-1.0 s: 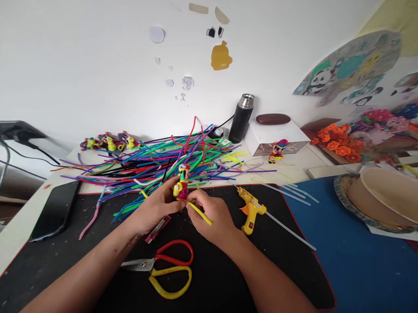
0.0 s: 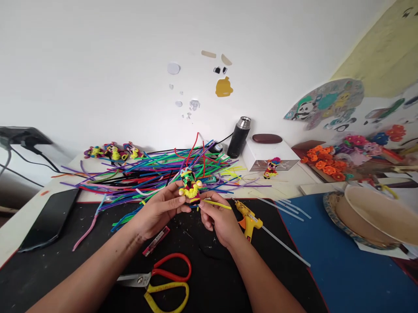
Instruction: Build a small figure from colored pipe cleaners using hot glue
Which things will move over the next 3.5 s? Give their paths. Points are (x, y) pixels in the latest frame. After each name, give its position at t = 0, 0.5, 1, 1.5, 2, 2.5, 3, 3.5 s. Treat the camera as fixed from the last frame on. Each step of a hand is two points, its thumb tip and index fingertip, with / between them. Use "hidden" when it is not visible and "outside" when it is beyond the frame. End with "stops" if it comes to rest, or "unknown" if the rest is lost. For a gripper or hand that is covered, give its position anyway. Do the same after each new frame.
colorful pipe cleaner figure: (190, 185) (178, 174) (174, 176) (175, 178) (182, 184) (187, 189) (189, 192) (192, 193)
short yellow pipe cleaner: (216, 204) (199, 196) (193, 198) (189, 202) (189, 208) hidden hidden hidden
left hand: (188, 197)/(187, 186) (183, 185)/(180, 179) (176, 187)/(174, 181) (176, 189)/(178, 181) (182, 197)/(188, 184) (188, 203)/(193, 188) (189, 205)/(193, 194) (192, 205)/(193, 198)
right hand: (199, 202)/(201, 200) (208, 192)/(208, 193) (195, 203)/(193, 206) (198, 204)/(196, 203) (192, 211)/(190, 205) (190, 215)/(189, 208) (189, 216)/(189, 211) (191, 215)/(191, 212)

